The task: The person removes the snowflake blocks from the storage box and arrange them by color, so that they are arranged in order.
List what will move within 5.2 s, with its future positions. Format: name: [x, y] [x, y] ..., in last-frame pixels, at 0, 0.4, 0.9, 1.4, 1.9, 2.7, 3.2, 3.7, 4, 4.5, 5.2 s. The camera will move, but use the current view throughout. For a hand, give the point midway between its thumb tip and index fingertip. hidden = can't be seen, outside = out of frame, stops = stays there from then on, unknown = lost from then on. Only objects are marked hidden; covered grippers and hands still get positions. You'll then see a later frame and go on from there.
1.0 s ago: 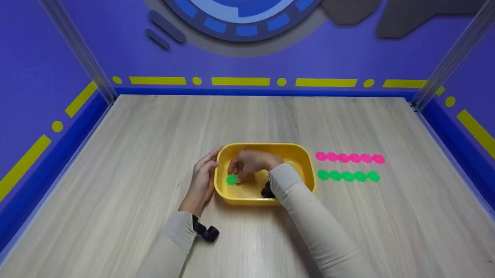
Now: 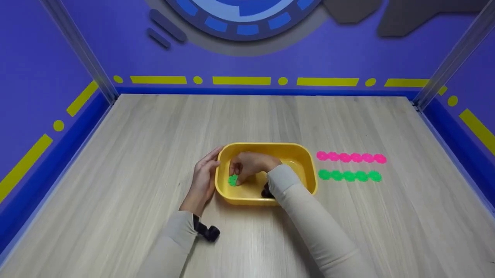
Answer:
green snowflake block: [233, 180] [234, 179] [236, 179] [242, 177] [246, 174] [260, 161] [275, 154] [291, 150] [302, 146] [319, 147] [344, 153]
right hand: [237, 182] [240, 181] [241, 179] [246, 177] [250, 172] [265, 161] [279, 154] [295, 149] [306, 147] [323, 147] [348, 152]

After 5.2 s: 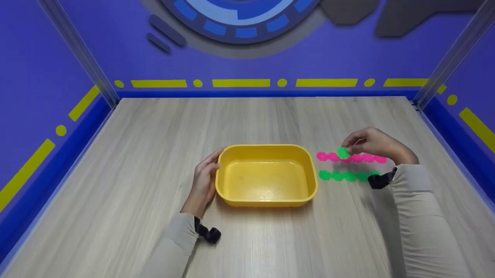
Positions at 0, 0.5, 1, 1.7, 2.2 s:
green snowflake block: [343, 153] [360, 159] [373, 164] [387, 171] hidden
right hand: [347, 153] [364, 158] [376, 162] [390, 170] unknown

